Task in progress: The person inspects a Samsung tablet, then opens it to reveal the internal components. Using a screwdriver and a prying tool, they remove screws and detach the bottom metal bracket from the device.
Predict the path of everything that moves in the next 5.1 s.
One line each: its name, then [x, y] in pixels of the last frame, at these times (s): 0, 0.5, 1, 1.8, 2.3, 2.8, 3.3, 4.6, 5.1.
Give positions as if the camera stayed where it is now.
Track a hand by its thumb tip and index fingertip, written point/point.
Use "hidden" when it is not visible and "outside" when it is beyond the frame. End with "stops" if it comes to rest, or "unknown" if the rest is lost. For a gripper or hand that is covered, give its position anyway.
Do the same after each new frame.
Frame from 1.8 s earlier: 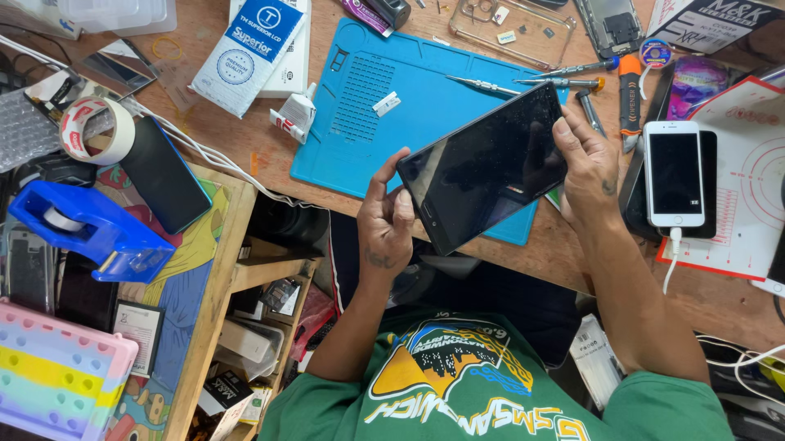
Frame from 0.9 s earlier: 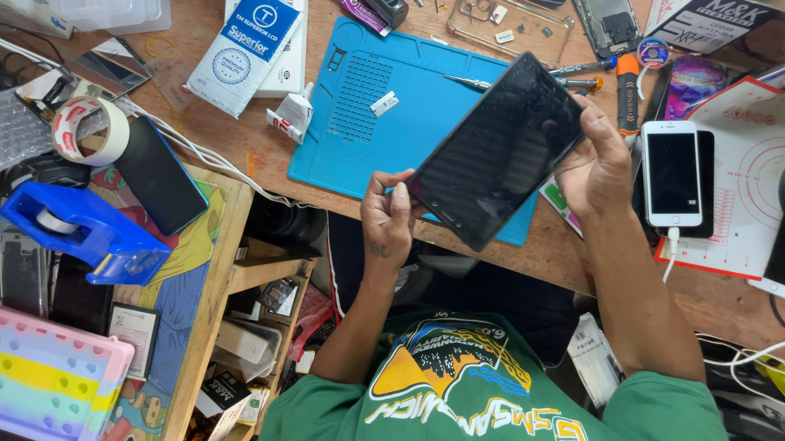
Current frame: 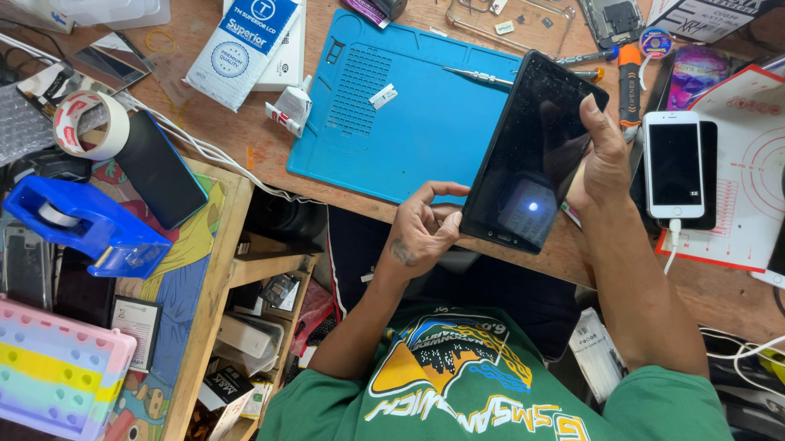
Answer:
black Samsung tablet: [531, 151] [528, 156] [525, 160] [522, 163] [516, 176] [521, 172] [521, 171] [521, 179] [518, 183]
left hand: [458, 216]/[465, 191] [464, 208]/[473, 193] [464, 197]/[471, 194] [470, 192]/[479, 174] [470, 188]/[483, 173] [490, 196]/[495, 167] [483, 195]/[492, 171] [477, 173]/[485, 170] [471, 109]/[483, 104]
right hand: [590, 98]/[570, 86] [580, 101]/[563, 85] [569, 108]/[554, 92] [563, 115]/[552, 90] [542, 119]/[540, 100] [538, 113]/[529, 95] [546, 113]/[548, 89] [542, 122]/[558, 81] [537, 126]/[554, 81]

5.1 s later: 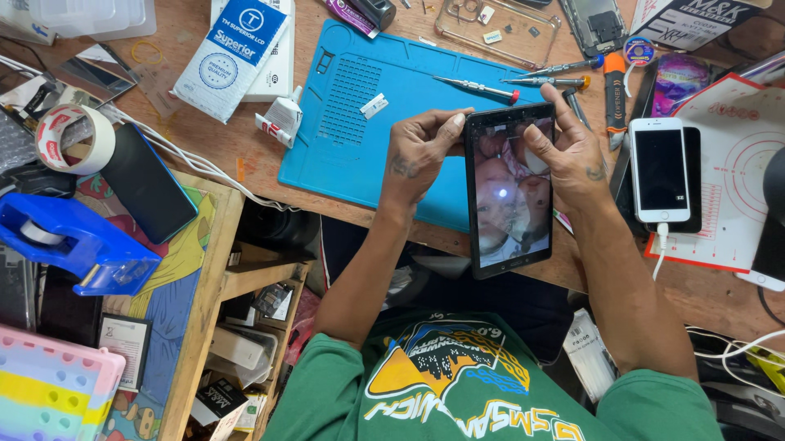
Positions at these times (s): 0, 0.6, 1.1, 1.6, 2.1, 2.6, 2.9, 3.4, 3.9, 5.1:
black Samsung tablet: [510, 189] [510, 191] [511, 192] [510, 192] [509, 173] [444, 148] [435, 158] [431, 131] [422, 125] [418, 127]
left hand: [461, 117]/[473, 111] [457, 122]/[468, 120] [457, 128]/[469, 123] [458, 132]/[467, 127] [472, 163]/[476, 178] [333, 167]/[347, 130] [353, 131]/[358, 117] [366, 138]/[359, 128] [348, 123]/[370, 103] [356, 128]/[357, 106]
right hand: [527, 132]/[541, 87] [525, 136]/[539, 88] [525, 136]/[539, 87] [524, 138]/[538, 89] [539, 123]/[554, 84] [509, 170]/[513, 117] [524, 147]/[501, 131] [530, 157]/[516, 132] [519, 184]/[506, 165] [511, 175]/[500, 169]

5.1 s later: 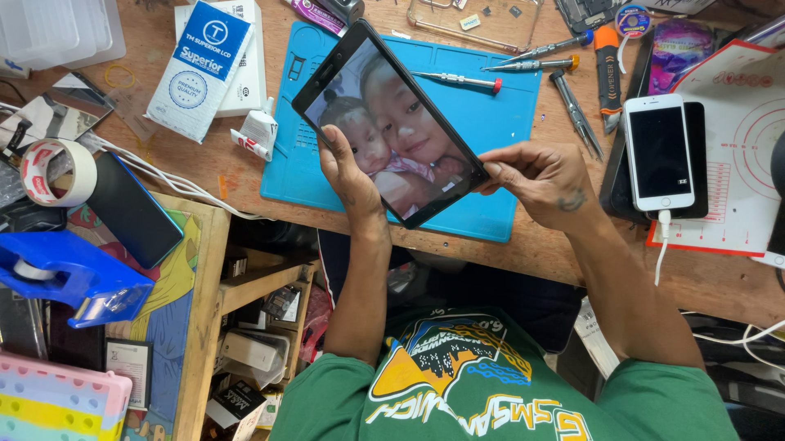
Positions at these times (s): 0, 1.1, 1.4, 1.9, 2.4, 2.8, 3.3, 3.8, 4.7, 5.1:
black Samsung tablet: [391, 124] [403, 132] [406, 134] [407, 138] [414, 139] [414, 135] [415, 135] [412, 140] [418, 140] [420, 139]
left hand: [325, 131]/[330, 106] [356, 136]/[365, 138] [354, 135]/[366, 126] [344, 129]/[374, 139] [348, 123]/[367, 103] [347, 118]/[388, 102] [344, 120]/[375, 98] [347, 131]/[368, 116] [368, 131]/[374, 104] [371, 129]/[376, 106]
right hand: [492, 166]/[481, 160] [485, 164]/[484, 150] [483, 171]/[478, 162] [475, 182]/[475, 180] [475, 180]/[465, 176] [483, 204]/[465, 170] [487, 211]/[469, 163] [479, 177]/[474, 173] [482, 160]/[489, 131] [482, 156]/[487, 133]

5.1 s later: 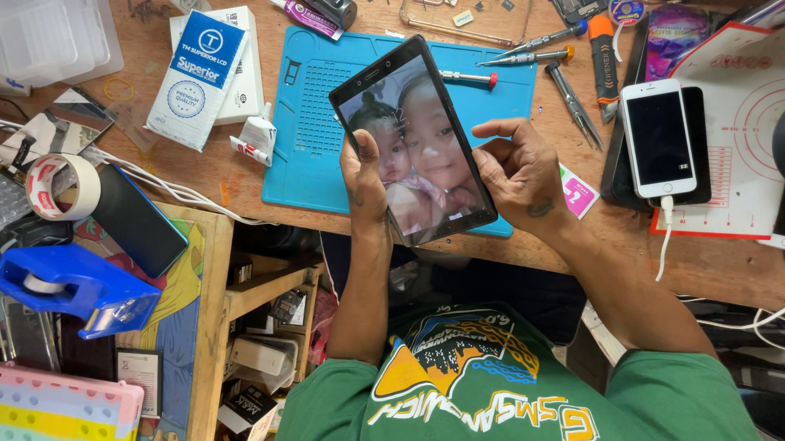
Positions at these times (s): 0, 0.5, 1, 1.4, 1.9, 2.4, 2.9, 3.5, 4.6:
black Samsung tablet: [413, 141] [416, 146] [421, 148] [424, 152] [427, 154] [424, 149] [464, 123] [462, 118] [443, 120]
left hand: [363, 134]/[368, 109] [372, 141]/[377, 108] [379, 144]/[392, 120] [385, 147]/[398, 119] [387, 145]/[404, 118] [359, 133]/[390, 111] [445, 228]/[431, 146] [447, 223]/[431, 153] [446, 225]/[412, 158]
right hand: [477, 155]/[480, 132] [477, 149]/[476, 129] [481, 146]/[492, 116] [483, 139]/[499, 116] [484, 135]/[502, 111] [476, 140]/[474, 106] [485, 143]/[484, 102] [466, 156]/[473, 97] [434, 202]/[472, 85]

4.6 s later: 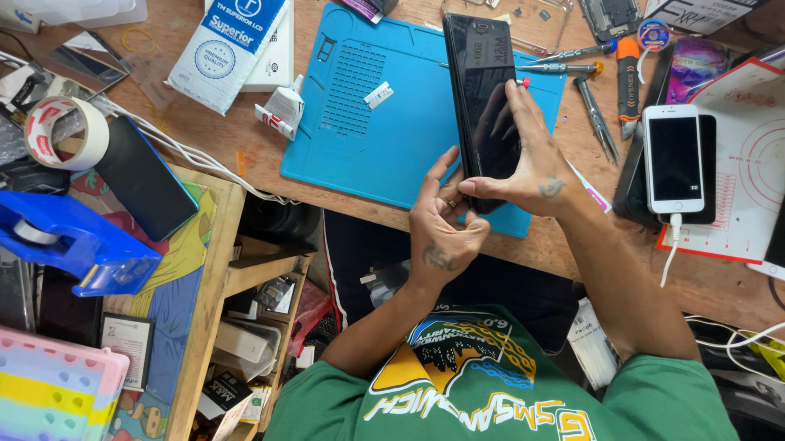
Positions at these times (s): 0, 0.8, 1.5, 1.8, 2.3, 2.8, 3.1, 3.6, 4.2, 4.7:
black Samsung tablet: [486, 113] [482, 133] [483, 151] [480, 153] [482, 158] [485, 163] [486, 165] [491, 166] [509, 153] [538, 130]
black tablet back cover: hidden hidden hidden hidden hidden hidden hidden hidden [473, 171] [454, 174]
left hand: [476, 217]/[450, 146] [440, 134]/[436, 100] [428, 122]/[416, 83] [414, 119]/[414, 96] [401, 127]/[410, 120] [403, 150]/[407, 146] [405, 149]/[410, 140] [416, 142]/[417, 115] [484, 186]/[431, 114] [446, 180]/[430, 131]
right hand: [465, 193]/[515, 84] [463, 219]/[517, 94] [466, 236]/[515, 113] [466, 244]/[506, 121] [477, 248]/[497, 128] [503, 248]/[501, 133] [501, 250]/[504, 129] [507, 244]/[519, 124] [537, 219]/[512, 129] [620, 174]/[545, 124]

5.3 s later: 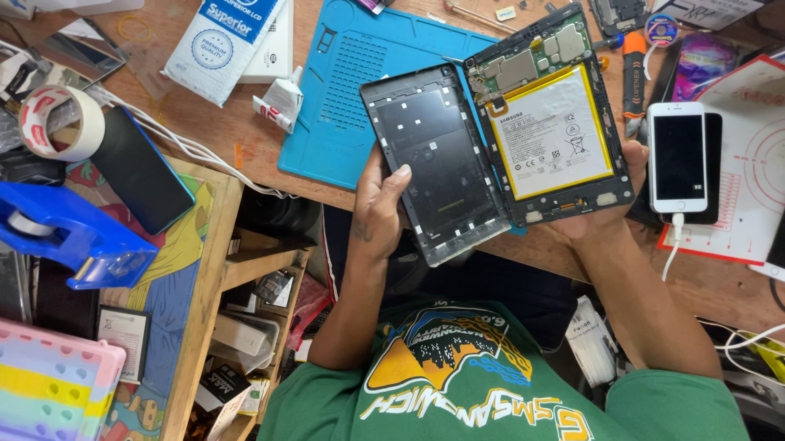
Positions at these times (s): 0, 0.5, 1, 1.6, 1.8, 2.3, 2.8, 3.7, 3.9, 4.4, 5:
black Samsung tablet: [548, 120] [576, 118] [577, 117] [568, 120] [562, 122] [559, 125] [526, 137] [511, 140] [506, 145] [500, 148] [499, 157]
black tablet back cover: [434, 163] [412, 143] [382, 109] [382, 113] [377, 111] [380, 111] stops
left hand: [405, 169]/[405, 127] [374, 145]/[379, 108] [337, 87]/[349, 60] [344, 89]/[335, 67] [341, 97]/[324, 72] [338, 116]/[325, 80] [328, 118]/[326, 87] [495, 223]/[471, 171] [486, 221]/[466, 169] [474, 224]/[455, 171] [474, 236]/[458, 182]
right hand: [638, 144]/[559, 113] [663, 142]/[562, 87] [656, 141]/[565, 86] [645, 152]/[559, 102] [641, 149]/[574, 119] [625, 160]/[570, 121] [587, 163]/[531, 134] [563, 153]/[521, 141] [555, 164]/[514, 155] [544, 170]/[505, 159] [548, 149]/[543, 115]

